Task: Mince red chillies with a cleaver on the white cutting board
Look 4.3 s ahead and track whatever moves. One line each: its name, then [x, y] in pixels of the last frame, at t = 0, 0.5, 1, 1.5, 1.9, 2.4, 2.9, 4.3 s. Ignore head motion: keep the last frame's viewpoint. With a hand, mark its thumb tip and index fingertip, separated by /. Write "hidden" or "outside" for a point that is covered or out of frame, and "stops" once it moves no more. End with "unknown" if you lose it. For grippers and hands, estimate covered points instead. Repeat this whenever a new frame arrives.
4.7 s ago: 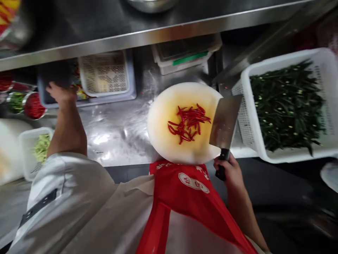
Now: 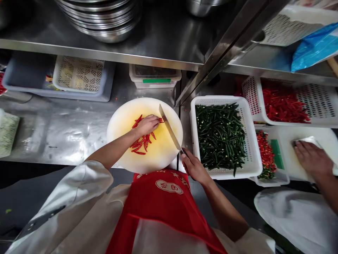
black-handled cleaver: hidden [171, 132] [168, 127] [168, 128] [167, 127] [163, 121] [163, 126] [161, 123]

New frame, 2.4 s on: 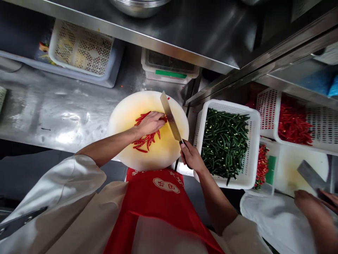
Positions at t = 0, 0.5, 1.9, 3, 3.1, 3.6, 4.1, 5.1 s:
black-handled cleaver: [172, 121] [171, 126] [170, 123] [170, 122] [170, 122] [173, 128] [176, 132] [173, 125]
bunch of red chillies: [162, 119] [162, 120] [161, 123] [160, 127] [160, 127] [161, 127] [161, 125] [160, 125]
left hand: [164, 124]/[163, 124] [164, 124]/[164, 126] [162, 127]/[161, 120] [162, 131]/[161, 128] [163, 133]/[161, 129] [162, 130]/[161, 129] stops
right hand: [180, 143]/[177, 141] [181, 148]/[178, 146] [179, 145]/[175, 143] [176, 145]/[175, 138] [177, 145]/[175, 138] [182, 152]/[179, 146] [184, 154]/[182, 152] [181, 148]/[182, 150]

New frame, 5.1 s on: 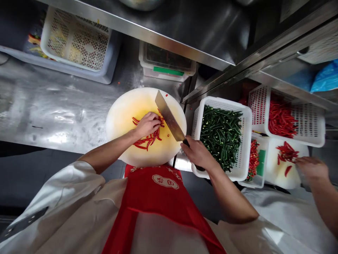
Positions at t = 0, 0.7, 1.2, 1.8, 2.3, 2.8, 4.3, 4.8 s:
black-handled cleaver: [172, 121] [167, 117] [163, 118] [173, 130] [166, 123] [160, 114] [159, 107] [168, 122]
left hand: [160, 125]/[161, 126] [159, 125]/[160, 125] [160, 125]/[160, 125] [159, 125]/[159, 125] [159, 124]/[159, 125] [157, 127]/[157, 126] [157, 118]/[157, 120] [155, 121]/[155, 121]
right hand: [181, 143]/[182, 145] [174, 140]/[174, 139] [173, 140]/[173, 140] [186, 150]/[189, 153] [178, 144]/[178, 146] [171, 134]/[172, 135] [168, 126]/[168, 126] [181, 141]/[182, 144]

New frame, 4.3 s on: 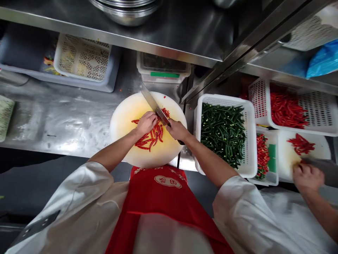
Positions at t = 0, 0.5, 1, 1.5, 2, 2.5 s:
black-handled cleaver: [157, 109] [167, 122] [162, 118] [155, 109] [155, 110] [157, 113]
right hand: [167, 126]/[167, 127] [180, 140]/[182, 143] [174, 136]/[175, 137] [167, 126]/[166, 126] [170, 127]/[168, 124] [173, 129]/[172, 127]

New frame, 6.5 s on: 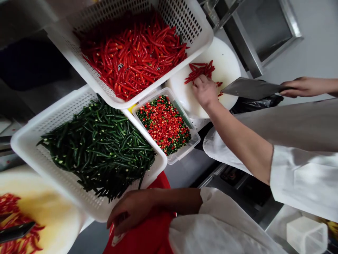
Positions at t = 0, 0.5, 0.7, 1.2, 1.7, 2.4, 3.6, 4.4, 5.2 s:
bunch of red chillies: [13, 236] [13, 236] [13, 236] [13, 236] outside outside outside outside outside

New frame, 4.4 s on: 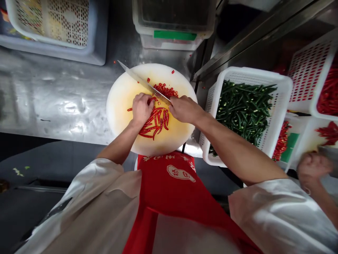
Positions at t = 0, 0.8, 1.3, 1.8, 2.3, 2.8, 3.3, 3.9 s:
black-handled cleaver: [147, 85] [144, 81] [143, 83] [141, 83] [143, 83] [142, 84] [149, 73] [168, 96]
bunch of red chillies: [151, 100] [147, 100] [146, 101] [145, 101] [147, 99] [144, 105] [149, 109] [154, 117]
left hand: [153, 100]/[153, 101] [147, 100]/[149, 102] [145, 101]/[149, 102] [144, 100]/[147, 100] [147, 99]/[149, 101] [142, 101]/[145, 103] [155, 111]/[151, 105] [160, 117]/[159, 111]
right hand: [170, 107]/[171, 107] [166, 104]/[166, 105] [165, 103]/[166, 104] [164, 104]/[165, 105] [166, 101]/[166, 103] [163, 103]/[164, 104] [174, 102]/[175, 102] [183, 123]/[182, 122]

